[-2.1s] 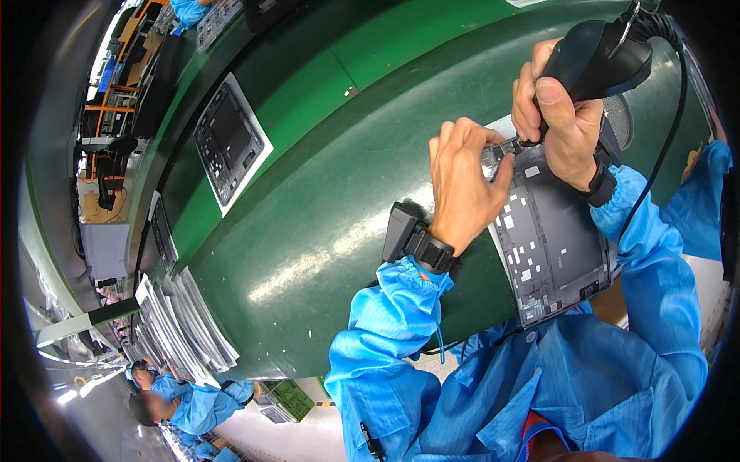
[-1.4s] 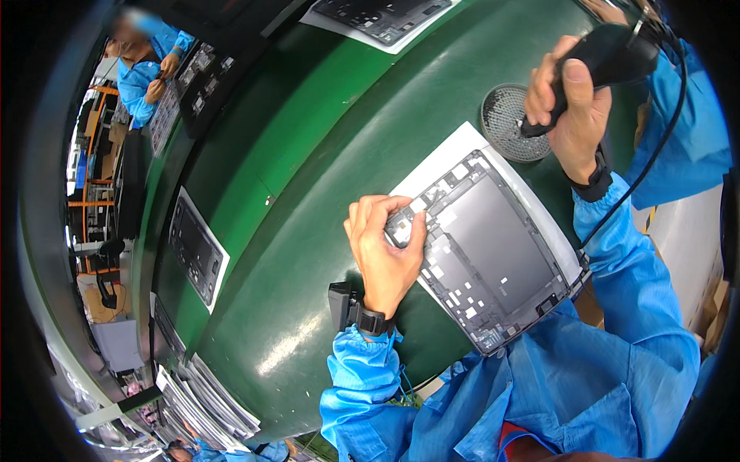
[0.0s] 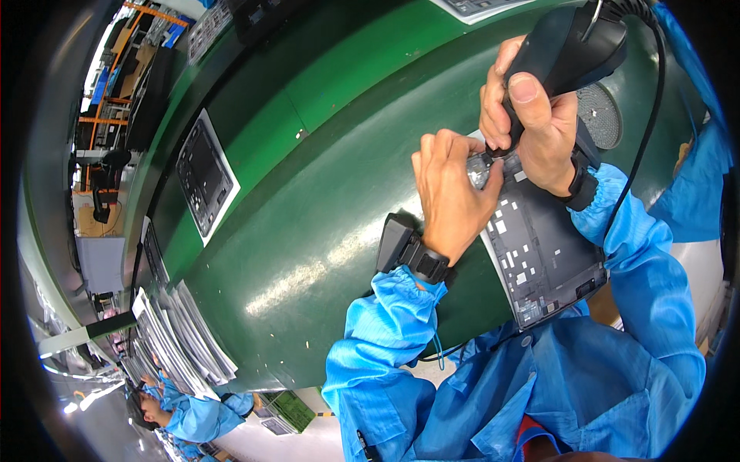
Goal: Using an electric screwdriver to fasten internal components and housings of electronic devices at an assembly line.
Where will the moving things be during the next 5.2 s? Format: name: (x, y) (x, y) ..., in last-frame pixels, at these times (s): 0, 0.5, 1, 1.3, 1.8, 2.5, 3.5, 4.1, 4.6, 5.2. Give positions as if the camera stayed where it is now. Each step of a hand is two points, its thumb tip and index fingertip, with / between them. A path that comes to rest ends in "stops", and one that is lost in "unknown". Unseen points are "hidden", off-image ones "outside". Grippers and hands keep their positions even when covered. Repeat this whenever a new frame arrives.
black electric screwdriver: (561, 55) (554, 61) (551, 69) (546, 73) (544, 76) (679, 63) hidden (685, 69) (680, 72) (668, 61)
tablet housing on white sheet: (538, 237) (541, 235) (543, 236) (543, 237) (542, 236) (500, 190) (238, 134) stops
tablet housing on white sheet: (480, 6) (480, 6) (480, 6) (480, 6) (480, 6) (480, 6) outside (519, 95) (568, 208) (562, 209)
left hand: (495, 166)/(477, 149) (497, 165)/(478, 150) (496, 165)/(478, 150) (496, 165)/(478, 151) (495, 164)/(477, 153) (441, 120)/(438, 115) (448, 36)/(441, 27) (528, 192)/(529, 183) (523, 180)/(515, 156) (483, 167)/(478, 153)
right hand: (520, 79)/(491, 62) (513, 83)/(488, 67) (499, 101)/(485, 87) (496, 101)/(483, 85) (487, 97)/(482, 106) (660, 54)/(636, 29) (673, 56)/(654, 33) (670, 55)/(658, 42) (670, 62)/(654, 48) (651, 49)/(641, 47)

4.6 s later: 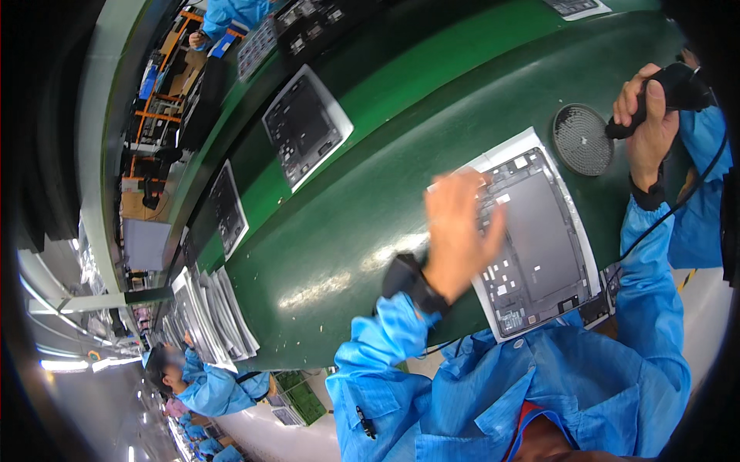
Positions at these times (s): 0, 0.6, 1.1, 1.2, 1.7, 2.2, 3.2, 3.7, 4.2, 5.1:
black electric screwdriver: (665, 92) (654, 81) (651, 78) (651, 77) (655, 83) (525, 100) (510, 109) (508, 113) (504, 117) (669, 132)
tablet housing on white sheet: (530, 237) (558, 212) (543, 211) (539, 211) (522, 221) (472, 250) (450, 257) (450, 260) (451, 265) (549, 217)
left hand: (500, 209)/(490, 189) (468, 197)/(463, 185) (469, 197)/(463, 185) (469, 197)/(464, 185) (471, 198)/(464, 186) (476, 193)/(469, 181) (477, 196)/(467, 184) (477, 194)/(469, 181) (477, 194)/(468, 182) (466, 202)/(478, 189)
right hand: (652, 83)/(636, 70) (633, 72)/(625, 70) (628, 71)/(620, 69) (628, 71)/(620, 69) (630, 71)/(624, 70) (480, 120)/(474, 120) (473, 130)/(467, 117) (461, 128)/(466, 142) (458, 138)/(463, 143) (651, 117)/(636, 109)

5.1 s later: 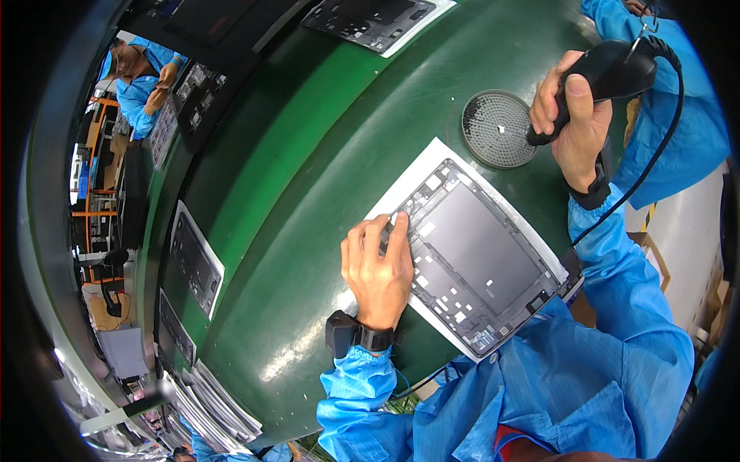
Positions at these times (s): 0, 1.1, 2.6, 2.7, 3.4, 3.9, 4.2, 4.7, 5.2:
black electric screwdriver: (601, 79) (591, 77) (361, 159) (359, 159) (363, 153) (365, 149) (364, 151) (359, 167) (367, 169)
tablet housing on white sheet: (472, 254) (474, 251) (478, 271) stops
left hand: (398, 232)/(405, 215) (401, 231)/(405, 214) (408, 224)/(387, 218) stops
right hand: (575, 70)/(555, 68) (566, 69)/(547, 74) (335, 197)/(332, 176) (335, 198)/(332, 176) (340, 186)/(336, 174) (340, 181)/(341, 176) (339, 184)/(339, 176) (329, 206)/(333, 181) (330, 214)/(341, 190)

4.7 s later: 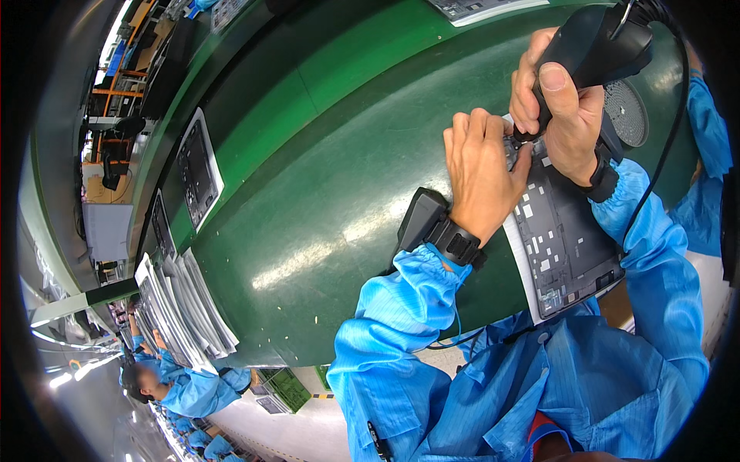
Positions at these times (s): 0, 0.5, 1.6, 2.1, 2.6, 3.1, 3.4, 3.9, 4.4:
black electric screwdriver: (590, 52) (589, 59) hidden (696, 92) (697, 93) hidden hidden hidden (699, 103)
tablet housing on white sheet: (563, 229) (564, 230) (548, 204) (321, 112) (249, 114) stops
tablet housing on white sheet: (486, 7) (486, 7) (486, 7) (486, 7) outside outside (559, 175) (637, 201) (629, 185)
left hand: (524, 148)/(508, 132) (523, 149)/(509, 132) (515, 127)/(516, 119) (268, 61)/(267, 55) (433, 29)/(423, 18) (447, 69)/(445, 58) (559, 275)/(561, 268) (511, 152)/(506, 139) (512, 150)/(508, 135)
right hand: (554, 65)/(528, 55) (537, 76)/(525, 69) unknown

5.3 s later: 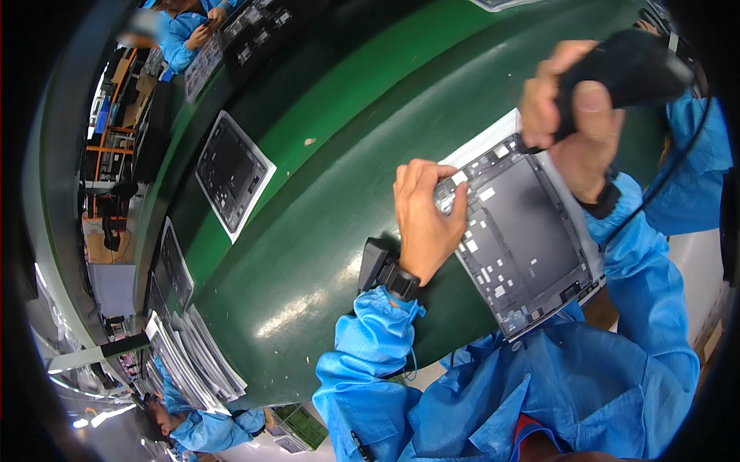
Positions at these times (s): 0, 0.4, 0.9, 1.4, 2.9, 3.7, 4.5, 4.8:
black electric screwdriver: (619, 75) (529, 75) (527, 74) (522, 81) (649, 86) (648, 87) (516, 69) (493, 84)
tablet housing on white sheet: (520, 231) (514, 247) (514, 246) (515, 246) (532, 224) (529, 226) (521, 251) (515, 254)
left hand: (459, 186)/(450, 174) (472, 182)/(461, 169) (473, 182)/(462, 169) (472, 182)/(462, 170) (463, 185)/(456, 173) (463, 185)/(456, 174) (468, 182)/(450, 173) (471, 185)/(449, 176)
right hand: (591, 84)/(549, 57) (494, 96)/(470, 81) (496, 96)/(472, 84) (488, 104)/(471, 92) (630, 78)/(608, 78) (624, 84)/(606, 68) (467, 100)/(447, 86) (458, 109)/(437, 95)

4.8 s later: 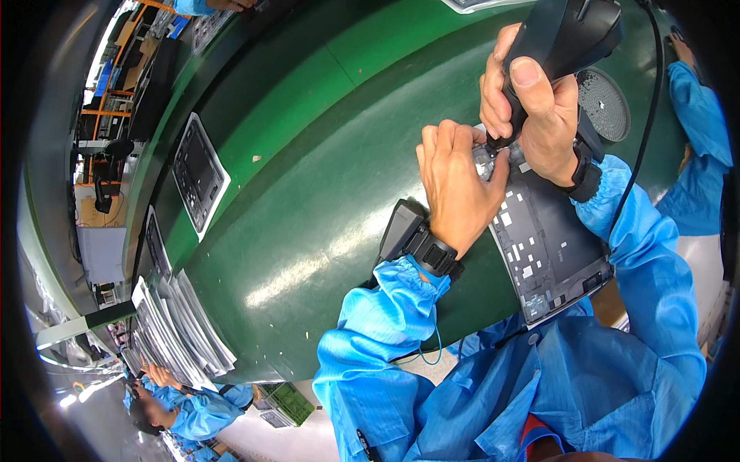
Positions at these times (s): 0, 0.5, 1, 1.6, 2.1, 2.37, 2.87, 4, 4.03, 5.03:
black electric screwdriver: (558, 44) (561, 46) (560, 54) (553, 58) (619, 30) hidden (687, 86) (690, 78) (691, 79) (684, 71)
tablet housing on white sheet: (546, 231) (550, 230) (548, 231) (547, 233) (547, 220) (549, 212) (314, 63) (326, 33) stops
tablet housing on white sheet: (480, 3) (480, 3) (480, 3) (480, 3) (480, 3) (480, 3) (480, 3) (497, 54) (508, 76) (588, 196)
left hand: (501, 156)/(481, 142) (501, 154)/(483, 138) (500, 156)/(486, 139) (498, 155)/(482, 138) (502, 143)/(483, 114) (501, 131)/(495, 124) (257, 48)/(252, 40) (494, 139)/(497, 125) (507, 167)/(510, 154) (504, 155)/(498, 139)
right hand: (526, 60)/(494, 47) (522, 65)/(491, 48) (516, 76)/(499, 71) (493, 86)/(486, 91) (577, 25)/(549, 26) (663, 38)/(637, 15) (689, 86)/(673, 58) (677, 67)/(666, 52) (677, 67)/(665, 52) (668, 62)/(650, 58)

